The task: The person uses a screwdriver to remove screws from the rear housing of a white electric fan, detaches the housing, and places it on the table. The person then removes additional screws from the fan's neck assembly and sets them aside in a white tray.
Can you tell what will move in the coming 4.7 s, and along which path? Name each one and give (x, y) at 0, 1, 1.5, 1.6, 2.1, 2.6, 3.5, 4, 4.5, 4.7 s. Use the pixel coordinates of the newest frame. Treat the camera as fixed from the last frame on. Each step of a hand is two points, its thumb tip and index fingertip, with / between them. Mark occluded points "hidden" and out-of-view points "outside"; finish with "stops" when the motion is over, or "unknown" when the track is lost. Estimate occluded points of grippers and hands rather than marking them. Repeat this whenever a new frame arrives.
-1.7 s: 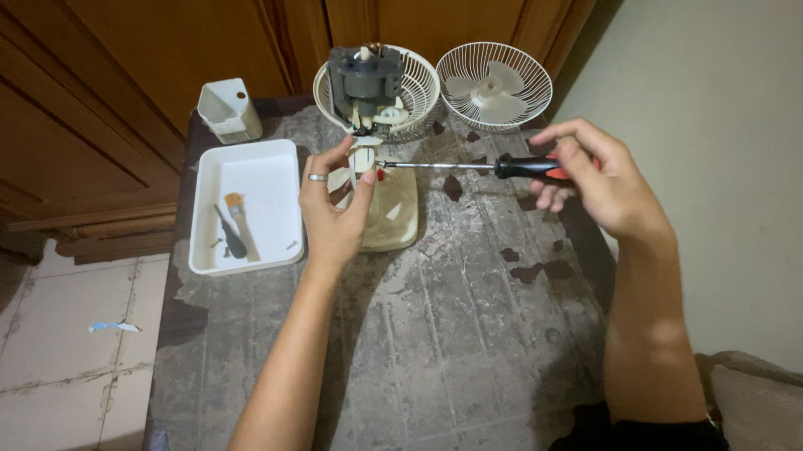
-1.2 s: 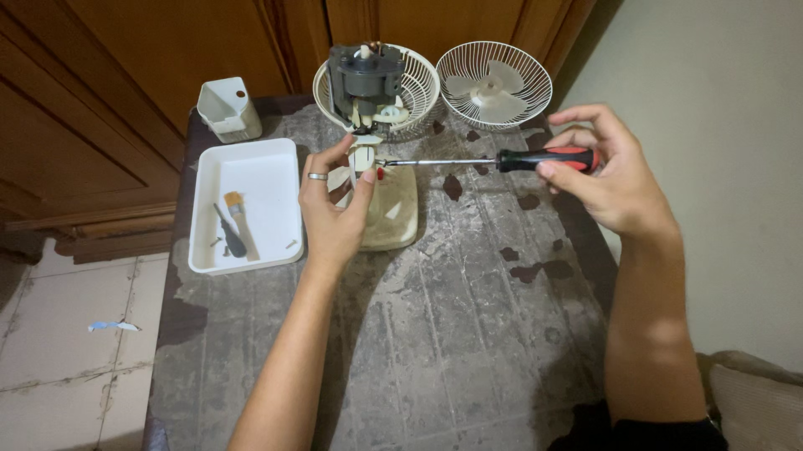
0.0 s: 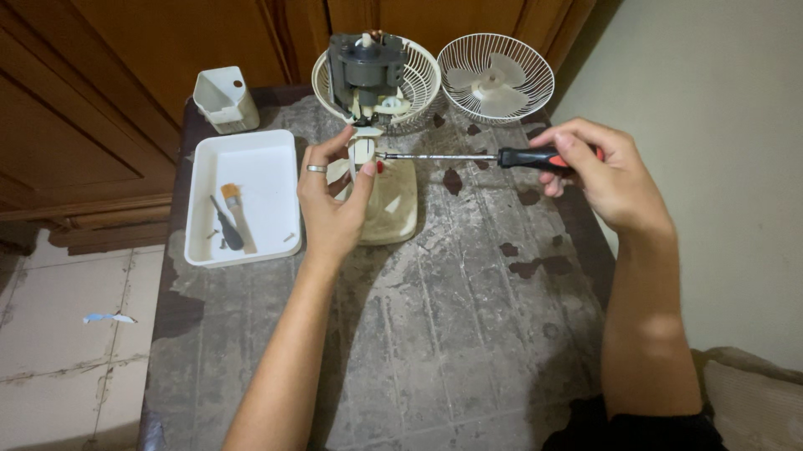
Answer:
left hand: (370, 163)/(351, 130) (369, 162)/(350, 128) (370, 161)/(351, 128) (371, 161)/(350, 128) (371, 162)/(350, 128) (369, 161)/(350, 129) (381, 167)/(382, 137) (385, 160)/(386, 145) (376, 154)/(372, 147) (380, 162)/(372, 149)
right hand: (559, 137)/(536, 145) (541, 155)/(534, 141) (563, 134)/(541, 135) (556, 143)/(540, 136) (542, 176)/(544, 134) (535, 173)/(546, 131) (533, 192)/(533, 151) (538, 164)/(520, 150) (529, 173)/(533, 134) (528, 174)/(531, 134)

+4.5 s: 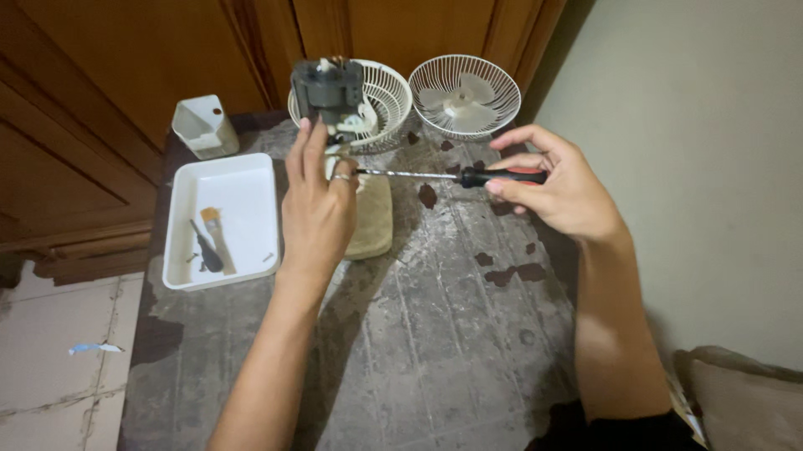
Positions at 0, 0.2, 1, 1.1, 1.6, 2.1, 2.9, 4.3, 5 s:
right hand: (491, 185)/(494, 149) (491, 187)/(492, 149) (506, 180)/(513, 135) (506, 177)/(514, 133) (506, 164)/(494, 150) (498, 180)/(505, 142) (500, 174)/(506, 129) (512, 174)/(491, 153) (520, 161)/(506, 140)

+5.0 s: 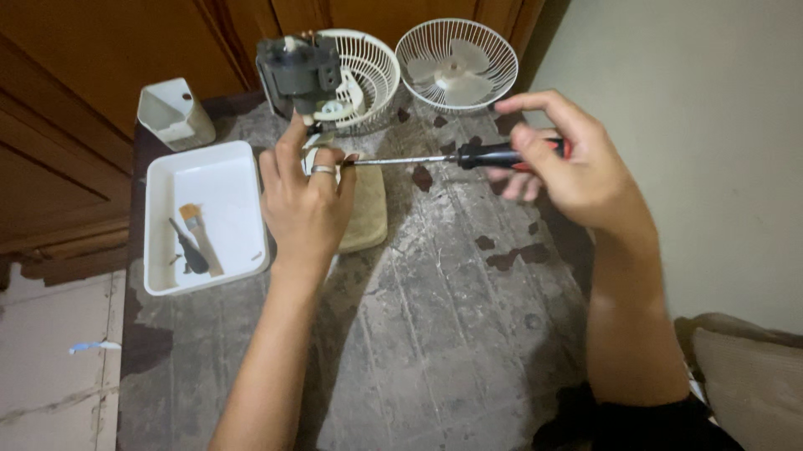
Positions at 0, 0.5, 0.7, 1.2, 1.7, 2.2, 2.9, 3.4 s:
red and black screwdriver: (464, 157) (466, 151) (466, 152) (467, 152) (504, 192) (421, 217) (419, 232) (418, 248)
white fan body with exposed motor: (321, 140) (324, 140) (324, 141) (324, 141) (323, 141) (319, 149) (344, 196) (340, 225)
left hand: (347, 161)/(334, 161) (348, 160)/(335, 161) (348, 157)/(333, 166) (343, 170)/(341, 159) (347, 161)/(336, 160) (347, 161)/(333, 140) (328, 167)/(351, 171) (330, 222)/(335, 207)
right hand: (517, 134)/(500, 111) (508, 154)/(518, 102) (508, 154)/(515, 103) (509, 152)/(515, 108) (474, 137)/(467, 144) (400, 215)/(404, 195) (373, 219)/(370, 205) (360, 246)/(365, 257)

